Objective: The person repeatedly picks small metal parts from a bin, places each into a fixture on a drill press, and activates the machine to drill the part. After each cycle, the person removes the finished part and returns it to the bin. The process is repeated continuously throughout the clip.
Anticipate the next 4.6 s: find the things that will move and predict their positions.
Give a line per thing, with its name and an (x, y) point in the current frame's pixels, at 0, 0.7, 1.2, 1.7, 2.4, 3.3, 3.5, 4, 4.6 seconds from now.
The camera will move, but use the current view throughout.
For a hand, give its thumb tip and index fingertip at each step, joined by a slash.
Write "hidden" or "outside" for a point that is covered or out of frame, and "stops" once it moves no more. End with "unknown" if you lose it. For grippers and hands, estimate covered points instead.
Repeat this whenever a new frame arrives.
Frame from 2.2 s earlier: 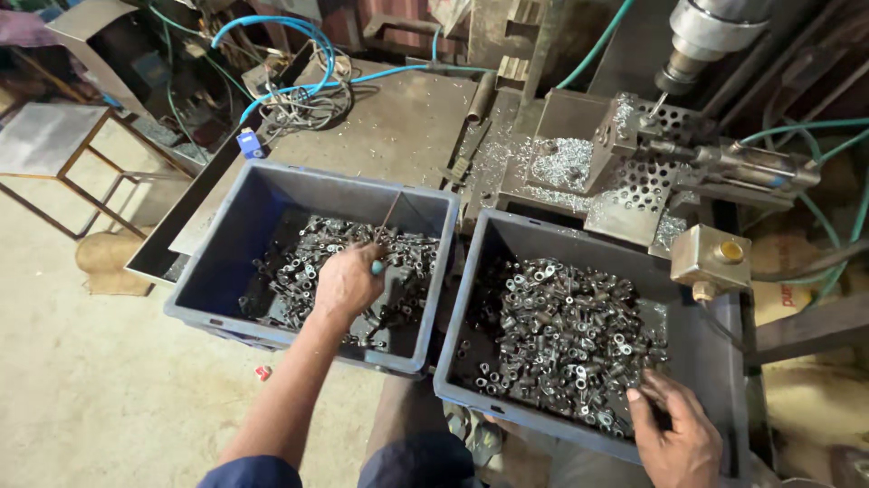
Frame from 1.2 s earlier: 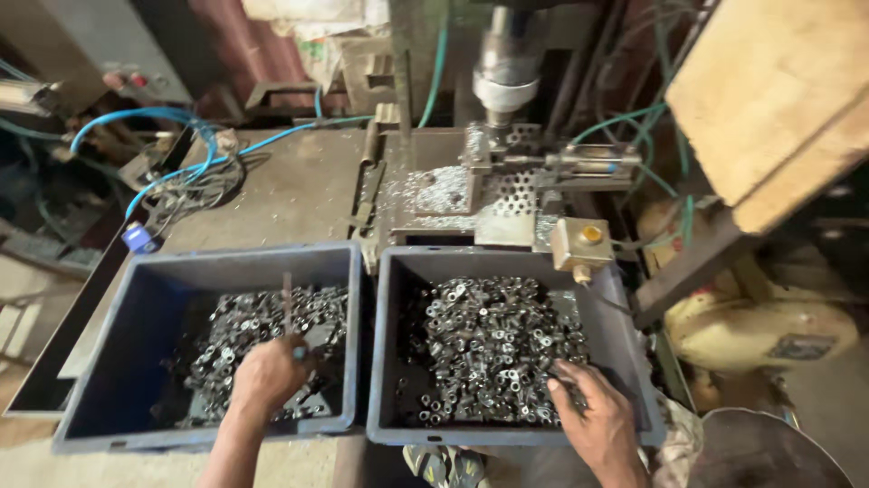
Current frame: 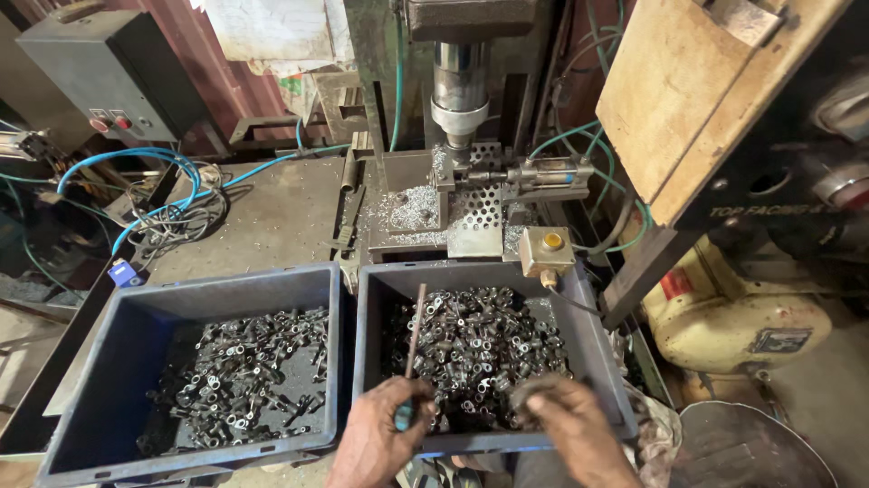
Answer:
teal-handled screwdriver: (411, 357) (394, 363) (396, 355) (399, 340) (447, 189) (406, 317) (414, 321) (418, 323) (413, 314)
small metal eyelet part: (527, 396) (604, 347) (601, 343) (585, 343) (578, 347) (518, 260) (480, 211) (473, 181) (460, 175)
left hand: (431, 408)/(431, 393) (412, 398)/(407, 388) (414, 394)/(410, 374) (399, 366)/(392, 338) (430, 194)/(428, 196) (402, 337)/(402, 321) (407, 340)/(407, 321) (410, 341)/(411, 323) (405, 335)/(407, 314)
right hand: (530, 401)/(524, 394) (617, 375)/(621, 363) (610, 366)/(613, 356) (590, 361)/(592, 349) (578, 369)/(579, 359) (538, 281)/(537, 270) (494, 215)/(495, 212) (486, 184)/(486, 185) (553, 257)/(568, 239)

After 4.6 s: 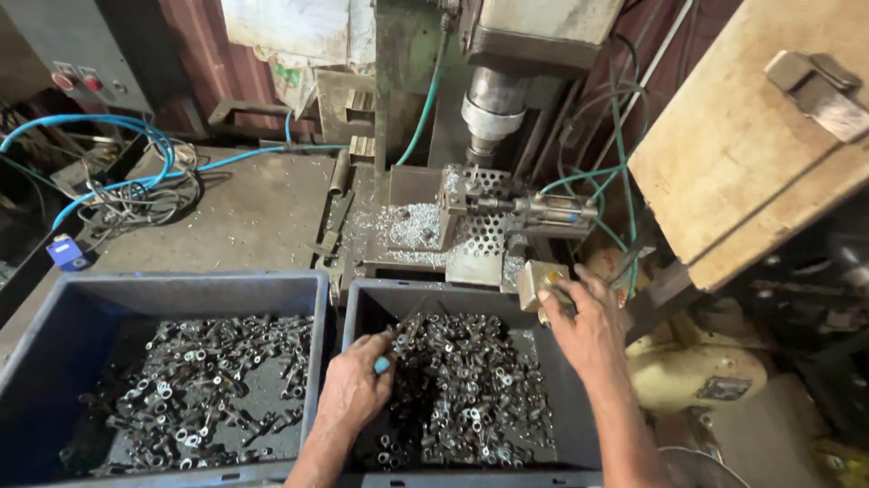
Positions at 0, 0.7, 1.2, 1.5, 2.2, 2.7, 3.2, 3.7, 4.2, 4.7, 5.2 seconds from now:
teal-handled screwdriver: (398, 333) (276, 331) (278, 376) (274, 378) (357, 391) (439, 422) (373, 384) (379, 392) (387, 381) (411, 253) (455, 213)
small metal eyelet part: hidden hidden hidden hidden (395, 442) (453, 452) (573, 396) (582, 386) (576, 383) (559, 387) (557, 389)
left hand: (387, 355)/(391, 333) (277, 367)/(280, 363) (281, 386)/(276, 391) (277, 382)/(275, 383) (376, 446)/(373, 430) (414, 469)/(427, 450) (370, 425)/(378, 405) (364, 461)/(378, 406) (367, 450)/(377, 386) (405, 263)/(410, 247) (440, 212)/(433, 218)
right hand: (547, 293)/(563, 277) (517, 423)/(527, 401) (514, 426)/(523, 406) (508, 425)/(517, 405) (443, 443)/(433, 430) (448, 456)/(440, 436) (573, 394)/(562, 375) (574, 405)/(578, 392) (573, 403)/(576, 392) (555, 405)/(557, 394) (552, 411)/(553, 400)

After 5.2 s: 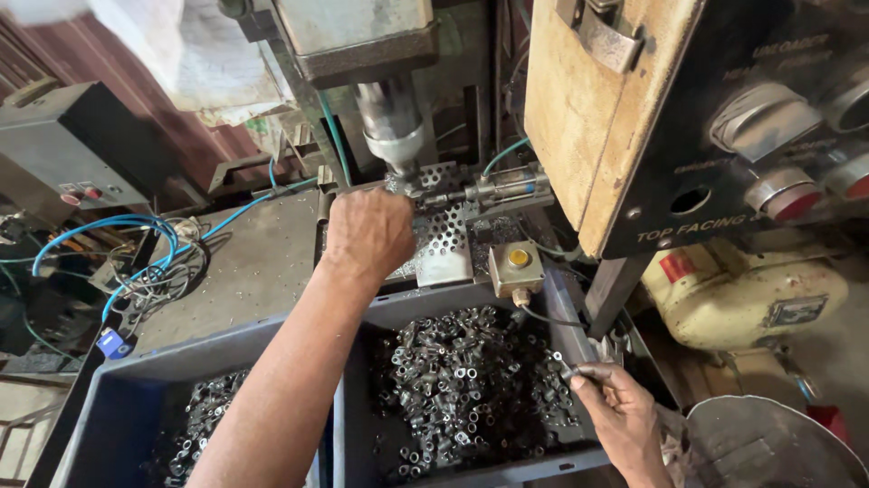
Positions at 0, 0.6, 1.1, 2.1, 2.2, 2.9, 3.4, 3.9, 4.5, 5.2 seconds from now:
teal-handled screwdriver: (409, 217) (379, 355) (403, 377) (405, 380) (405, 376) (299, 377) (304, 390) (304, 399) (266, 382) (255, 378)
small metal eyelet part: (565, 365) (563, 352) (444, 237) (418, 202) stops
left hand: (393, 221)/(390, 228) (383, 362)/(381, 349) (399, 393)/(401, 368) (404, 397)/(403, 370) (402, 394)/(403, 368) (314, 375)/(305, 359) (295, 400)/(303, 392) (307, 420)/(309, 421) (308, 415)/(295, 401) (302, 398)/(289, 390)
right hand: (577, 384)/(577, 372) (579, 365)/(579, 354) (468, 233)/(467, 228) (524, 263)/(533, 236) (519, 272)/(525, 243) (525, 415)/(530, 369) (537, 419)/(548, 376) (525, 424)/(531, 387) outside (501, 483)/(523, 448)

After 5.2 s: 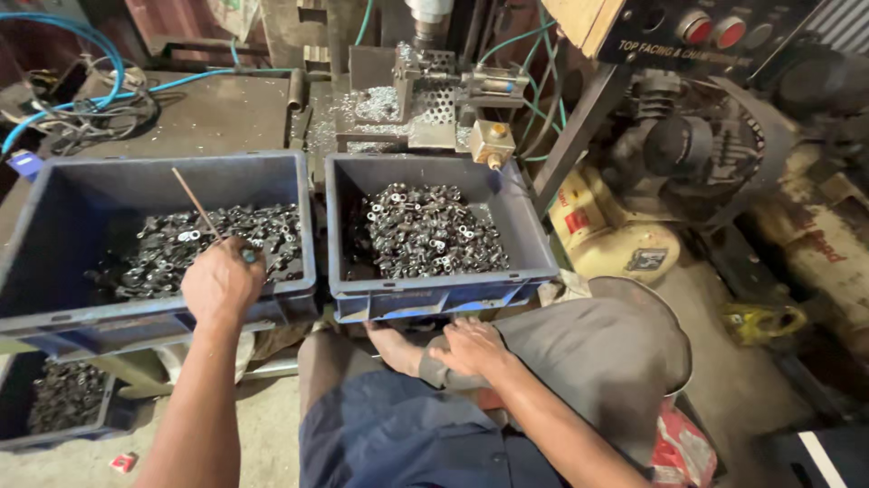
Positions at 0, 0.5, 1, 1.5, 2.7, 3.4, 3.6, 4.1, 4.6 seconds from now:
teal-handled screwdriver: (213, 228) (213, 224) (187, 223) (187, 235) (173, 254) (381, 245) (380, 235) (382, 231) (385, 247)
small metal eyelet part: hidden hidden hidden hidden (250, 263) (444, 252) (441, 256) (438, 236) (438, 257)
left hand: (261, 255)/(245, 249) (253, 251)/(245, 242) (240, 248)/(229, 245) (243, 257)/(232, 254) (259, 272)/(239, 266) (397, 275)/(397, 243) (391, 275)/(380, 230) (383, 268)/(376, 235) (387, 271)/(380, 248)
right hand: (433, 353)/(451, 333) (430, 348)/(466, 352) (377, 394)/(412, 386) (364, 395)/(403, 394) (392, 328)/(385, 309) (435, 267)/(432, 268) (428, 270)/(428, 266) (433, 256)/(431, 239) (427, 274)/(428, 271)

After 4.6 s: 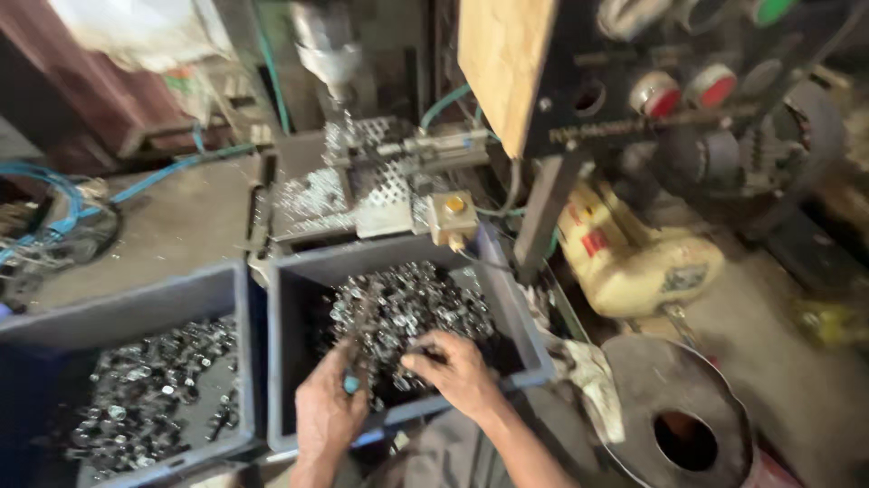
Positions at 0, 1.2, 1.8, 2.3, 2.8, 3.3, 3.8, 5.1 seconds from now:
teal-handled screwdriver: (357, 339) (340, 261) (340, 282) (342, 283) (343, 279) (345, 276) (328, 285) (201, 348)
small metal eyelet part: (414, 348) (408, 346) (379, 180) (380, 158) (357, 154) stops
left hand: (362, 368)/(353, 341) (329, 281)/(334, 262) (337, 314)/(331, 287) (338, 314)/(333, 287) (338, 313)/(333, 284) (337, 316)/(333, 276) (329, 317)/(328, 287) (203, 387)/(203, 398)
right hand: (410, 361)/(412, 355) (430, 361)/(426, 354) (406, 179)/(405, 179) (397, 156)/(400, 157) (457, 218)/(478, 201) (425, 289)/(446, 194) (411, 371)/(417, 331) (408, 374)/(410, 347)

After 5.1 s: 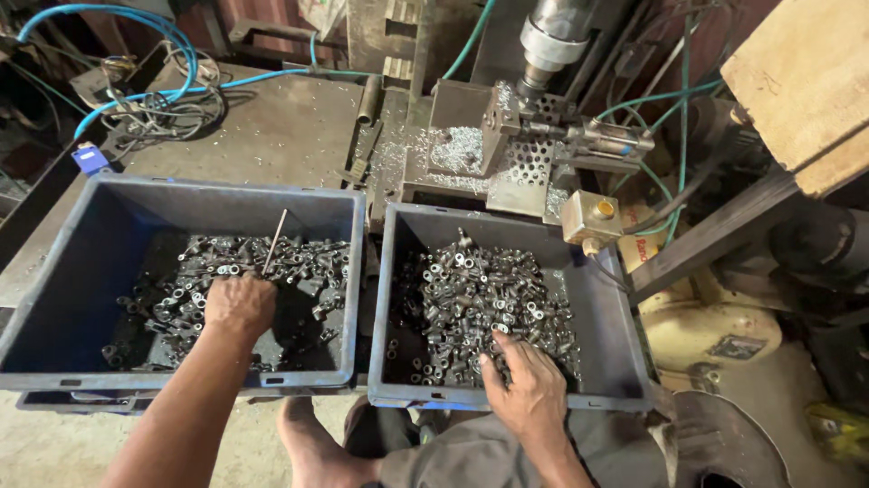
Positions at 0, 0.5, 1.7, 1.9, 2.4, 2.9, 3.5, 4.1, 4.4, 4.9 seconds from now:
teal-handled screwdriver: (269, 259) (269, 271) (457, 311) (429, 288) (468, 176) (512, 128) (418, 212) (434, 270) stops
small metal eyelet part: hidden hidden (490, 331) (512, 337) (468, 336) (468, 343) (475, 344) (519, 159) (523, 151) (521, 134)
left hand: (262, 296)/(257, 306) (260, 308)/(260, 311) (488, 361)/(478, 312) (456, 330)/(426, 277) (468, 184)/(470, 169) (487, 126)/(483, 126) (411, 230)/(411, 214) (420, 284)/(425, 258) stops
right hand: (486, 356)/(497, 331) (484, 357)/(494, 333) (500, 344)/(496, 329) (529, 335)/(527, 329) (482, 349)/(479, 342) (478, 353)/(478, 346) (477, 347)/(475, 341) (527, 159)/(526, 157) (534, 151)/(533, 156) (532, 133)/(530, 136)

